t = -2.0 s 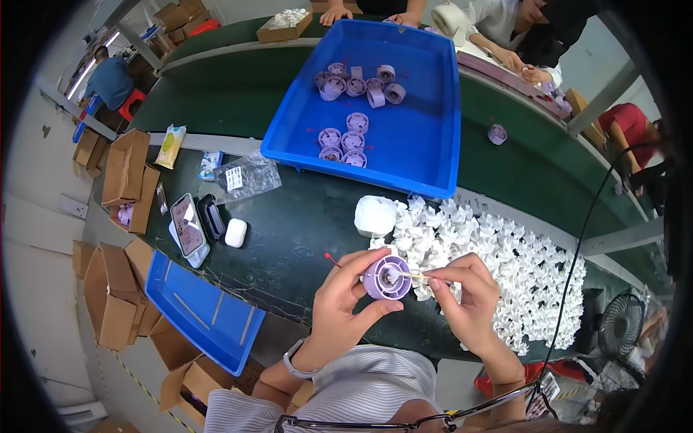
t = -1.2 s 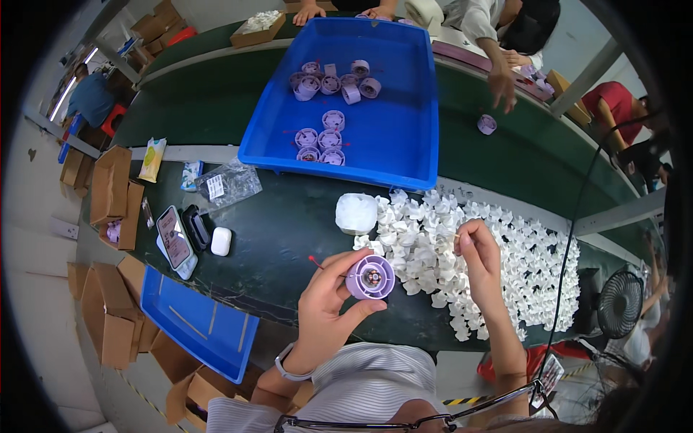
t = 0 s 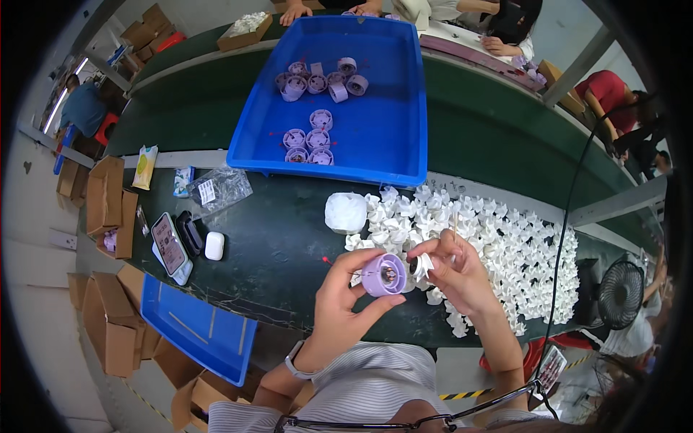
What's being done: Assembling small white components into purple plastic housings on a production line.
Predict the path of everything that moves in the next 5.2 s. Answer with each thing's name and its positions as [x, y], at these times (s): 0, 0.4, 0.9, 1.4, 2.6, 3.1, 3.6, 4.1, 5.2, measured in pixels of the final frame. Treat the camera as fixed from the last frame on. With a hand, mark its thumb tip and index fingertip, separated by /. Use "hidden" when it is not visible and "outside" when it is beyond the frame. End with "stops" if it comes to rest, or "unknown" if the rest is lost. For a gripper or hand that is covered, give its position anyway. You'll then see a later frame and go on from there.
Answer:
thin wooden applicator stick: hidden hidden hidden [461, 242] [483, 257] [498, 255] [476, 259] [449, 262] [416, 291]
purple plastic housing: [384, 275] [396, 279] [397, 279] [400, 283] hidden [486, 116] stops
purple plastic housing: [338, 92] [338, 92] [338, 92] [338, 92] [338, 92] [338, 92] [338, 115] [339, 167] [399, 286]
purple plastic housing: [357, 84] [357, 84] [357, 84] [357, 84] [357, 84] [362, 94] [366, 103] [374, 159] [374, 159]
left hand: [397, 301]/[378, 252] [410, 303]/[398, 257] [413, 306]/[401, 259] [411, 307]/[399, 265] [441, 119]/[448, 106] [381, 80]/[379, 64] [376, 115]/[368, 98] [354, 165]/[345, 131] [408, 317]/[399, 260]
right hand: [430, 261]/[453, 258] [433, 265]/[458, 264] [432, 271]/[459, 270] [431, 279]/[458, 267] [453, 270]/[471, 276] [475, 270]/[490, 277] [471, 267]/[471, 286] [456, 269]/[440, 279] [430, 300]/[433, 292]

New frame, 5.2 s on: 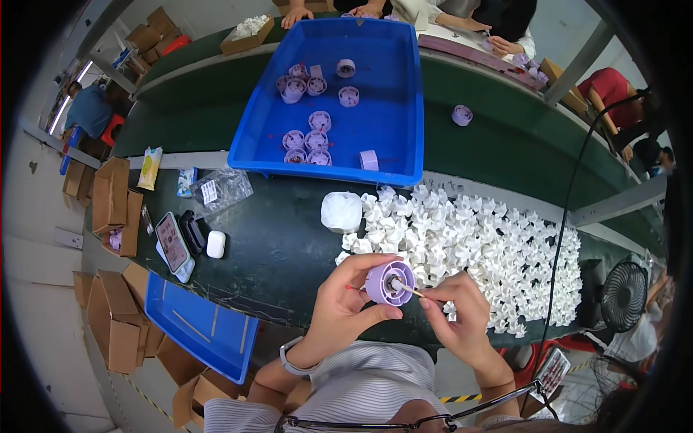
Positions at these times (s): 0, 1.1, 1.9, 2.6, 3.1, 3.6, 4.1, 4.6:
thin wooden applicator stick: [409, 289] [424, 227] [457, 236] [463, 251] [452, 277] [463, 290] [490, 249] [484, 253]
purple plastic housing: [390, 284] [361, 282] [374, 283] [387, 287] [393, 295] [423, 290] [477, 117] [466, 116]
small white fan rotor: hidden [412, 241] [415, 275] [411, 282] [412, 290] [430, 294] hidden hidden
left hand: [400, 315]/[391, 258] [373, 310]/[356, 260] [391, 312]/[376, 263] [408, 315]/[390, 268] [412, 322]/[399, 272] [427, 317]/[423, 280] [452, 134]/[454, 109] [421, 122]/[416, 98]
right hand: [424, 299]/[427, 291] [415, 251]/[425, 238] [420, 284]/[450, 263] [411, 299]/[448, 276] [411, 305]/[449, 289] [427, 309]/[463, 292] [459, 257]/[479, 260] [488, 261]/[471, 279]

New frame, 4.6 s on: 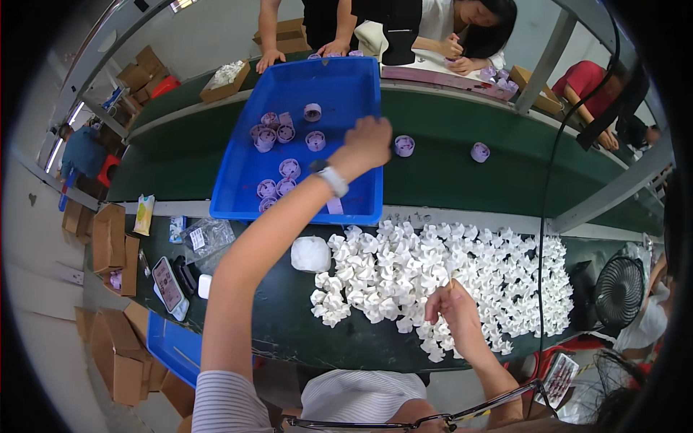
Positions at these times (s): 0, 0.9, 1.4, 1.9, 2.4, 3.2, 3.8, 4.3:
thin wooden applicator stick: [450, 279] [401, 302] [368, 314] [362, 321] [388, 302] [427, 269] [424, 284] [420, 277]
purple plastic housing: [335, 205] [314, 283] [341, 314] [338, 319] [324, 315] [336, 316] [339, 321] [347, 316]
small white fan rotor: hidden hidden hidden hidden hidden [380, 305] [371, 316] [376, 309]
left hand: [387, 157]/[381, 133] [325, 298]/[318, 254] [357, 343]/[327, 296] [355, 347]/[327, 301] [340, 337]/[319, 294] [362, 342]/[336, 295] [371, 341]/[346, 299] [372, 332]/[358, 299]
right hand: [454, 287]/[439, 305] [410, 303]/[402, 309] [385, 322]/[387, 315] [376, 331]/[380, 322] [440, 265]/[444, 273] [391, 306]/[419, 295] [381, 323]/[412, 308] [382, 320]/[410, 303]

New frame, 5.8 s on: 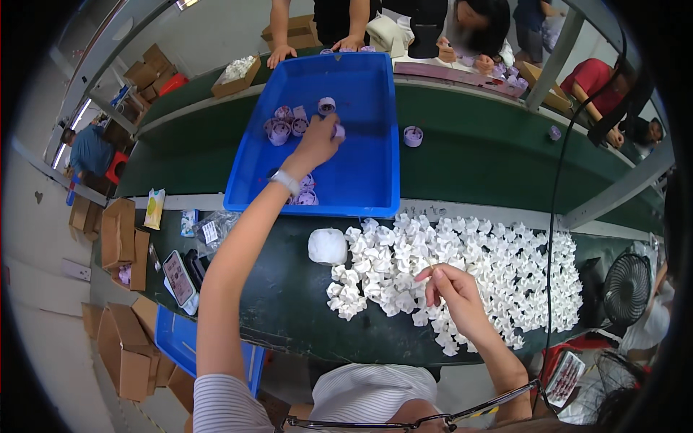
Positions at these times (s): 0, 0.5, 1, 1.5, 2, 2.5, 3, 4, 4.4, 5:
thin wooden applicator stick: hidden [411, 291] [394, 300] [410, 299] [423, 287] [436, 275] [448, 263] [454, 279] hidden hidden
purple plastic housing: [337, 133] [342, 276] [349, 301] [344, 303] [314, 289] [327, 292] [368, 302] [370, 311] [393, 285] [415, 214]
small white fan rotor: hidden hidden hidden hidden [417, 281] [417, 278] [405, 294] [397, 308] [417, 284] hidden
left hand: [338, 140]/[337, 125] [357, 294]/[341, 252] [368, 321]/[354, 283] [360, 322]/[345, 283] [323, 304]/[311, 276] [343, 312]/[328, 281] [389, 330]/[368, 290] [381, 324]/[379, 296] [401, 305]/[392, 262] [421, 140]/[413, 128]
right hand: [438, 270]/[424, 283] [417, 298]/[418, 291] [405, 309]/[409, 301] [414, 306]/[415, 303] [415, 291]/[430, 278] [419, 285]/[440, 277] [407, 299]/[440, 282] [404, 316]/[445, 299] [416, 299]/[454, 286] [443, 276]/[465, 275]

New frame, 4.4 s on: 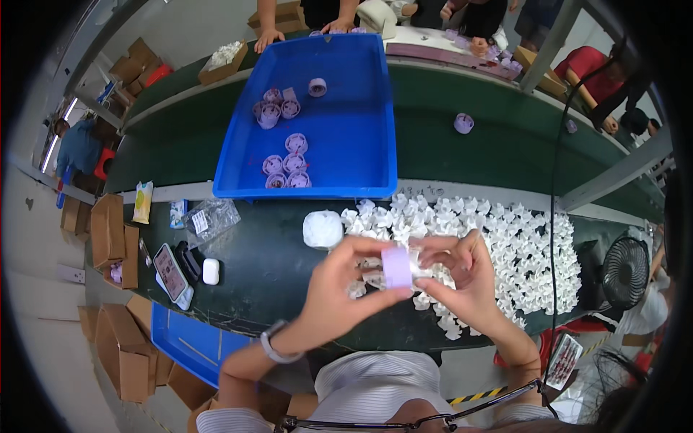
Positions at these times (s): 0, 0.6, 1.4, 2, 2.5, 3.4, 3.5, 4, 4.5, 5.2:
thin wooden applicator stick: hidden hidden [472, 238] [444, 253] [419, 265] [394, 291] [392, 295] [420, 285] [449, 260] [479, 231]
purple plastic housing: [397, 267] [416, 190] [428, 115] stops
purple plastic housing: [317, 88] [317, 88] [317, 88] [339, 86] [317, 257] [371, 291] [371, 293] [372, 296] [353, 291] [364, 286]
purple plastic housing: hidden hidden [358, 117] [373, 135] stops
purple plastic housing: hidden hidden [341, 132] [368, 156] stops
purple plastic housing: hidden hidden [336, 146] [345, 164] stops
purple plastic housing: hidden hidden [321, 136] [343, 148] stops
left hand: [402, 288]/[391, 244] [412, 120]/[404, 108] [342, 134]/[335, 118] [343, 91]/[329, 86] [330, 267]/[317, 219] [391, 322]/[362, 269] [391, 323]/[362, 270] [393, 330]/[364, 275] [370, 318]/[345, 274] [383, 314]/[360, 267]
right hand: [417, 282]/[456, 266] [443, 256]/[466, 255] [447, 264]/[466, 263] [457, 246]/[451, 265] [425, 275]/[423, 269] [409, 301]/[412, 290] [406, 306]/[410, 296] [421, 297]/[425, 285] [464, 239]/[469, 253] [447, 258]/[470, 253]

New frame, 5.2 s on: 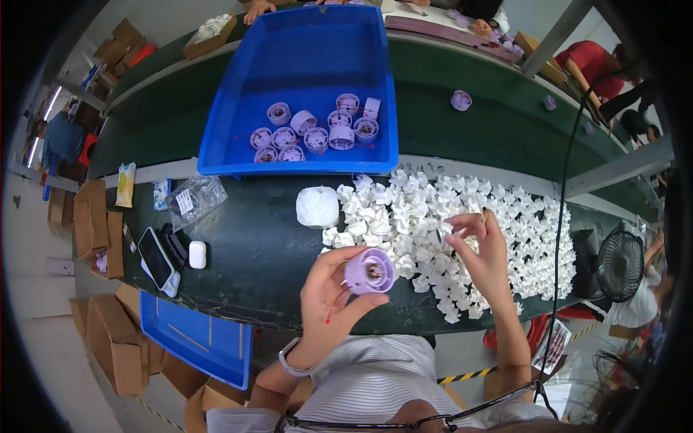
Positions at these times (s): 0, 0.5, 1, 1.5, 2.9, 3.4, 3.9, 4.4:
thin wooden applicator stick: [483, 213] [473, 236] [471, 259] [501, 226] hidden [434, 257] [390, 275] [389, 280]
purple plastic housing: [369, 272] [396, 277] [401, 286] [435, 248] [429, 93] stops
purple plastic housing: [371, 107] [371, 107] [371, 107] [371, 107] [352, 71] [325, 223] [371, 276] [369, 281]
small white fan rotor: [445, 231] [422, 265] [425, 281] [449, 249] hidden hidden hidden hidden
left hand: [385, 300]/[361, 250] [419, 303]/[389, 255] [419, 311]/[397, 262] [440, 272]/[430, 224] [363, 81]/[345, 62] [351, 249]/[313, 191] [386, 300]/[366, 250] [387, 306]/[368, 255]
right hand: [448, 239]/[473, 236] [424, 274]/[458, 259] [423, 293]/[463, 274] [444, 268]/[471, 247] [459, 236]/[441, 251] [444, 261]/[432, 267] [409, 285]/[408, 272] [409, 291]/[410, 277]

